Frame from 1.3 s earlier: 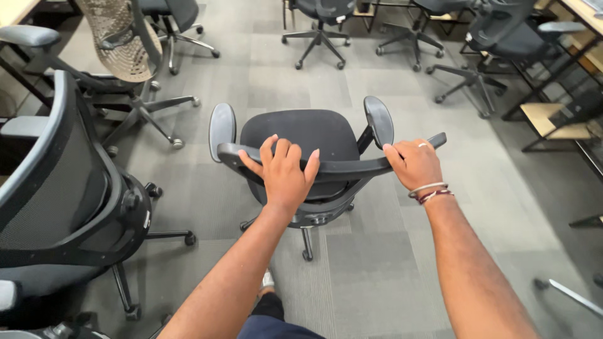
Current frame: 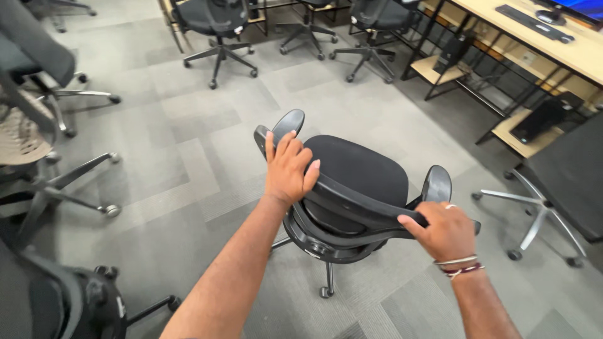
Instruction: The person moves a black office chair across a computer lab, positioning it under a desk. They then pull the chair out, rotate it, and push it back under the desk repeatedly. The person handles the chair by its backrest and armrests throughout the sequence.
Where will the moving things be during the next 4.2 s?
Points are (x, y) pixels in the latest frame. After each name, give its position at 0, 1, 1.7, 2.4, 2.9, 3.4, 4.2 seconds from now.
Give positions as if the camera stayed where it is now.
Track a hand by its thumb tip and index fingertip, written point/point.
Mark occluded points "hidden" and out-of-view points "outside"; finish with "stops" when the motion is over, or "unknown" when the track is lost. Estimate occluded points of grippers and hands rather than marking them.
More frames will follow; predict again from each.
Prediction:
black mesh-back office chair: (347, 207) (405, 166) (419, 131) (428, 91) (441, 75) (473, 60) (476, 42)
left hand: (316, 164)/(307, 159) (379, 118)/(365, 116) (402, 117)/(394, 90) (425, 83)/(419, 66) (442, 65)/(436, 49) (466, 52)/(461, 38) (472, 34)/(470, 20)
right hand: (400, 217)/(420, 217) (438, 180)/(468, 179) (458, 146)/(484, 140) (471, 119)/(511, 112) (487, 102)/(521, 94) (513, 90)/(540, 80) (510, 75)/(536, 68)

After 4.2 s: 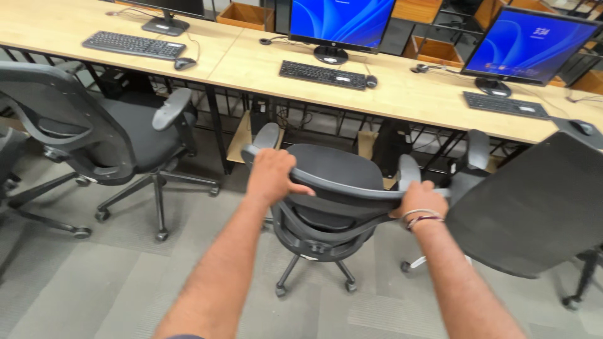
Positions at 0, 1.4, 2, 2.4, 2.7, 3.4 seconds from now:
black mesh-back office chair: (326, 205) (306, 171) (306, 179) (315, 175) (315, 175) hidden
left hand: (311, 195)/(290, 170) (285, 159)/(270, 135) (282, 167)/(265, 136) outside outside outside
right hand: (392, 215)/(414, 191) (362, 178)/(380, 156) (378, 157)/(397, 145) (356, 147)/(369, 152) (301, 163)/(320, 165) outside

